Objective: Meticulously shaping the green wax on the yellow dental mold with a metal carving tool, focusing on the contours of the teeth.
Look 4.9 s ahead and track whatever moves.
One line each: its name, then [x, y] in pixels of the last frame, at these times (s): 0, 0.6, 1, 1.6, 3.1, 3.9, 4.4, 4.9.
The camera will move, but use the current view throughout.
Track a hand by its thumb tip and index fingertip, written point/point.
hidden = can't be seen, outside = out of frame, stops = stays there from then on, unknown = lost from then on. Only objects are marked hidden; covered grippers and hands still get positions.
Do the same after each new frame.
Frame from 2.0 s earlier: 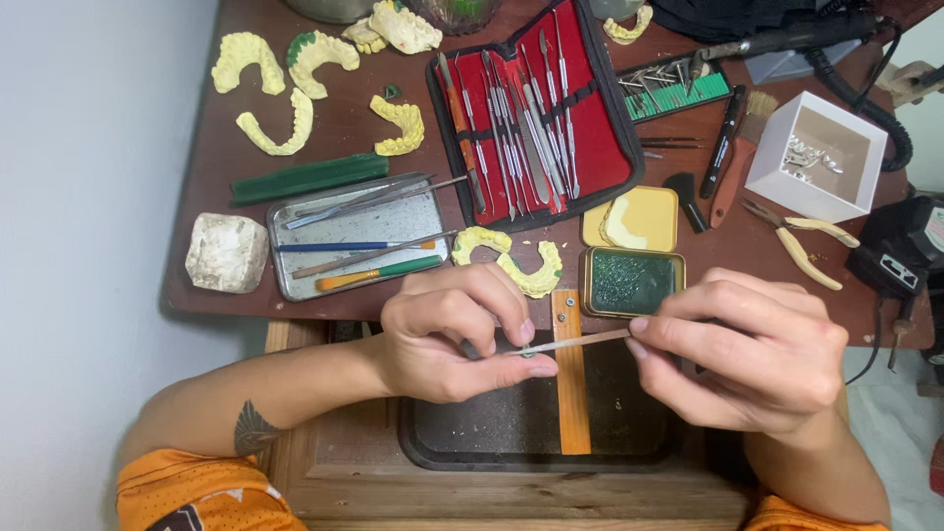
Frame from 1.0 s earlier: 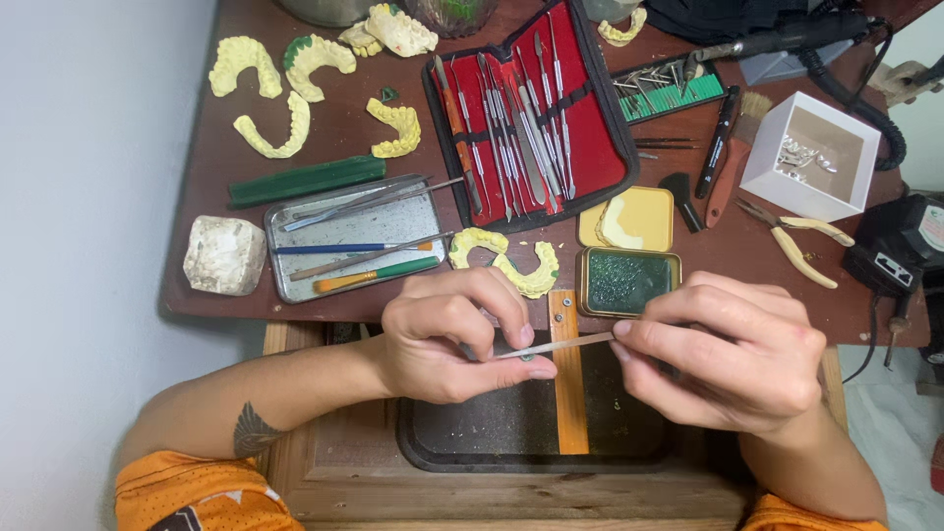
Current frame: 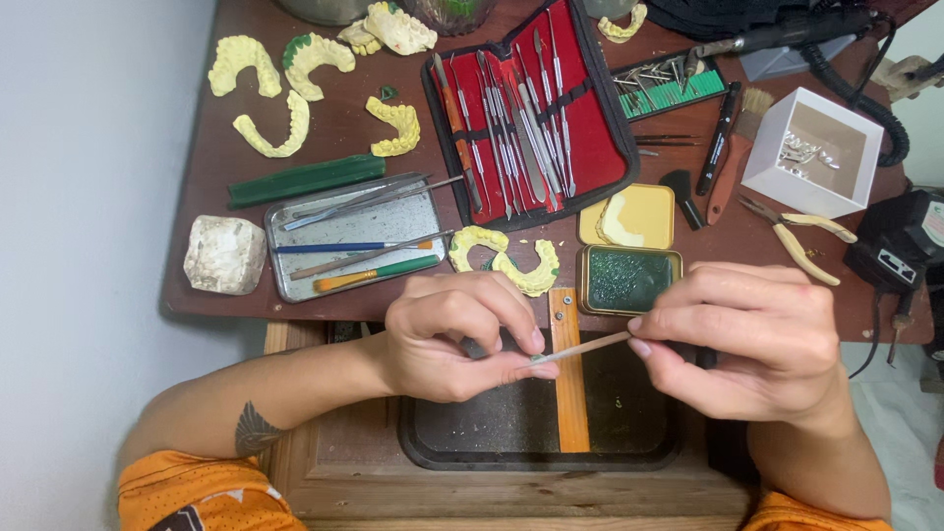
thin metal needle file: [599, 342] [635, 333] [649, 317] [603, 327] [586, 331] [575, 336] [584, 335] [619, 322]
small green wax tooth piece: [535, 357] [536, 356] [535, 333] stops
left hand: [551, 376]/[492, 354] [551, 376]/[514, 353] [546, 363]/[537, 348] [550, 349]/[522, 308] [551, 354]/[519, 308] [552, 358]/[523, 293] [544, 365]/[514, 286] [546, 348]/[515, 290]
right hand: [630, 331]/[639, 327] [674, 309]/[693, 314] [695, 297]/[711, 297] [646, 310]/[660, 314] [623, 324]/[633, 319] [616, 340]/[627, 329] [619, 332]/[633, 325] [659, 305]/[677, 311]

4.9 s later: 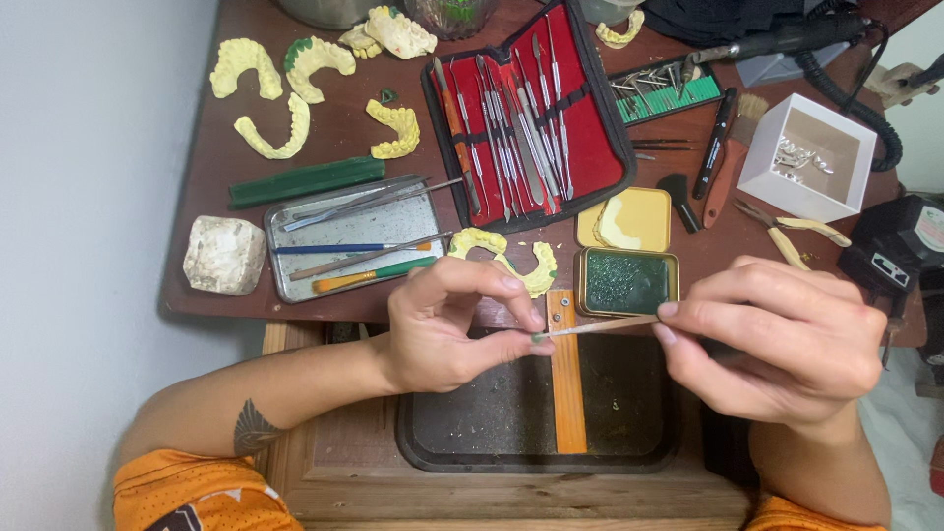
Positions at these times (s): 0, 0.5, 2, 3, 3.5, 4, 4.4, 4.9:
thin metal needle file: [617, 323] [582, 336] [610, 320] [602, 333] [592, 338] [592, 335] [592, 336] [584, 334]
left hand: [544, 349]/[513, 291] [546, 358]/[513, 293] [548, 346]/[532, 320] [549, 346]/[519, 309] [558, 356]/[528, 324] [559, 359]/[534, 329] [554, 353]/[521, 315] [559, 354]/[519, 315]
right hand: [656, 307]/[673, 312] [620, 325]/[629, 324] [651, 303]/[665, 304] [647, 327]/[655, 322] [635, 338]/[644, 330] [631, 336]/[644, 329] stops

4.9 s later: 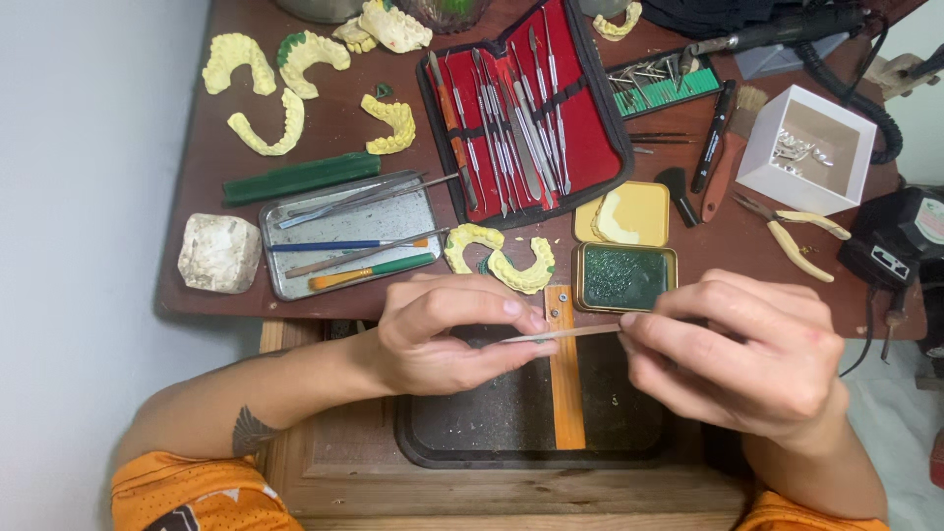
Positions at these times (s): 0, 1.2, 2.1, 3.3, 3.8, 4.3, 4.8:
thin metal needle file: [581, 330] [604, 326] [589, 327] [605, 316] [609, 317] [588, 319] [592, 314]
left hand: [556, 351]/[515, 311] [549, 329]/[517, 295] [553, 340]/[519, 307] [552, 345]/[516, 300] [547, 340]/[516, 300] [547, 341]/[515, 291] [547, 330]/[524, 273]
right hand: [627, 325]/[635, 323] [646, 313]/[658, 316] [629, 321]/[639, 317] [647, 305]/[659, 306] [653, 308]/[664, 308] [630, 317]/[644, 313] [629, 313]/[643, 312]

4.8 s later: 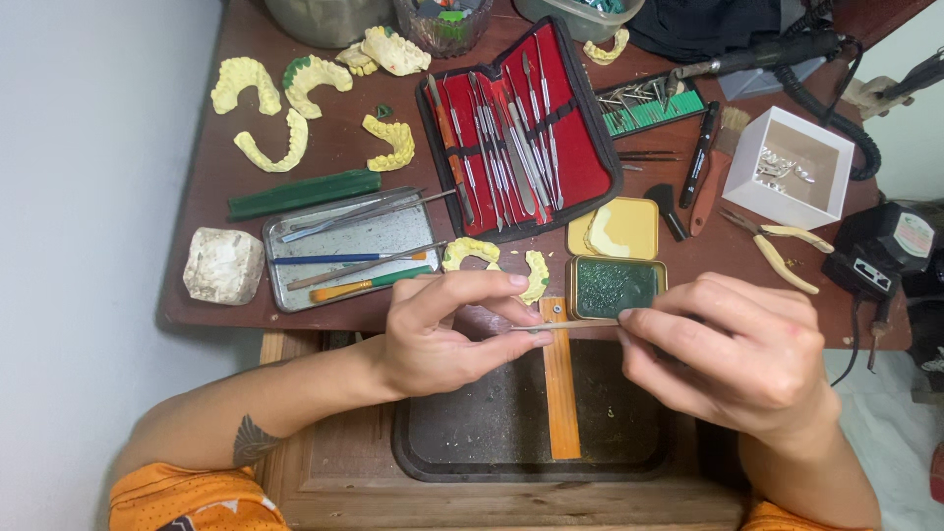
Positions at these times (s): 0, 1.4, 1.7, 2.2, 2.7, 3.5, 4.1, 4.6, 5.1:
thin metal needle file: [584, 323] [625, 297] [619, 314] [601, 322] [592, 322] [582, 326] [590, 329] [593, 333] [578, 335]
left hand: [542, 340]/[519, 284] [541, 329]/[537, 320] [537, 329]/[512, 291] [542, 337]/[517, 291] [530, 338]/[498, 287] [526, 346]/[491, 292] [536, 357]/[508, 299] [536, 352]/[506, 298] [532, 358]/[499, 301]
right hand: [619, 322]/[632, 321] [671, 287]/[680, 296] [662, 308]/[674, 309] [641, 313]/[653, 316] [632, 316]/[639, 315] [616, 322]/[629, 318] [625, 320]/[637, 322] [633, 326]/[643, 326] [614, 333]/[628, 326]

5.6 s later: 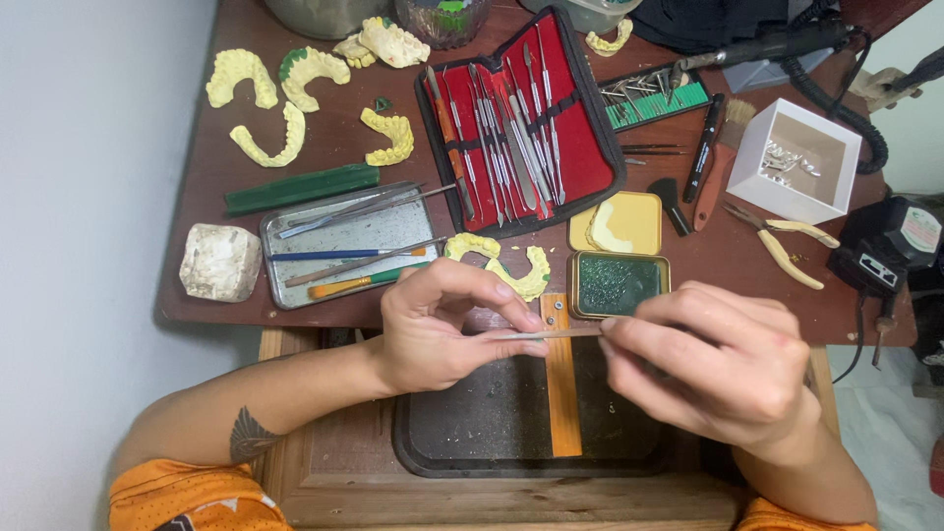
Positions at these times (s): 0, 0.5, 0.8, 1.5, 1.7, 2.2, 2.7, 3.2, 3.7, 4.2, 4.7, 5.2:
thin metal needle file: [566, 333] [597, 325] [601, 333] [568, 333] [568, 336] [621, 325] [588, 334] [596, 334] [588, 335] [572, 332] [564, 339] [572, 338]
left hand: [538, 357]/[504, 297] [541, 357]/[505, 297] [543, 363]/[507, 287] [541, 367]/[510, 278] [542, 367]/[511, 283] [534, 353]/[506, 286] [537, 355]/[508, 301] [534, 356]/[503, 300] [532, 359]/[497, 300] [528, 366]/[490, 302] [530, 370]/[497, 312] [531, 363]/[495, 315]
right hand: [601, 335]/[616, 328] [636, 323]/[650, 319] [638, 324]/[647, 324] [604, 335]/[614, 327] [608, 336]/[618, 328] [666, 316]/[681, 313] [625, 328]/[638, 326] [633, 327]/[647, 325] [627, 326]/[638, 325] [609, 330]/[622, 323] [598, 340]/[609, 329] [607, 335]/[621, 328]

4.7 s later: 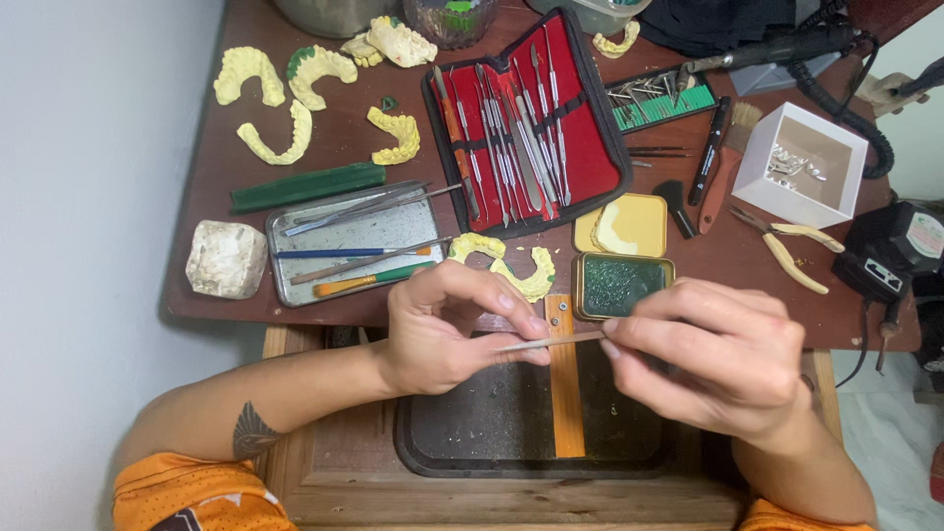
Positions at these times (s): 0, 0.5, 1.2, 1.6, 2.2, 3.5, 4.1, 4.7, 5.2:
thin metal needle file: [569, 339] [578, 339] [614, 325] [626, 317] [593, 323] [582, 322] [593, 322] [641, 302] [623, 304]
small green wax tooth piece: [538, 342] [536, 342] [537, 338] [536, 331] [536, 323] [536, 329] [538, 325] [535, 319] [536, 309]
left hand: [535, 370]/[504, 312] [536, 364]/[501, 315] [536, 357]/[494, 308] [536, 356]/[524, 340] [532, 335]/[506, 276] [537, 334]/[504, 269] [536, 335]/[511, 276] [536, 341]/[532, 309] [532, 338]/[530, 303]
right hand: [603, 341]/[614, 330] [613, 336]/[626, 329] [651, 317]/[672, 310] [668, 304]/[682, 305] [632, 321]/[643, 317] [619, 319]/[636, 319] [633, 311]/[648, 319] [691, 288]/[703, 300] [668, 292]/[685, 307]

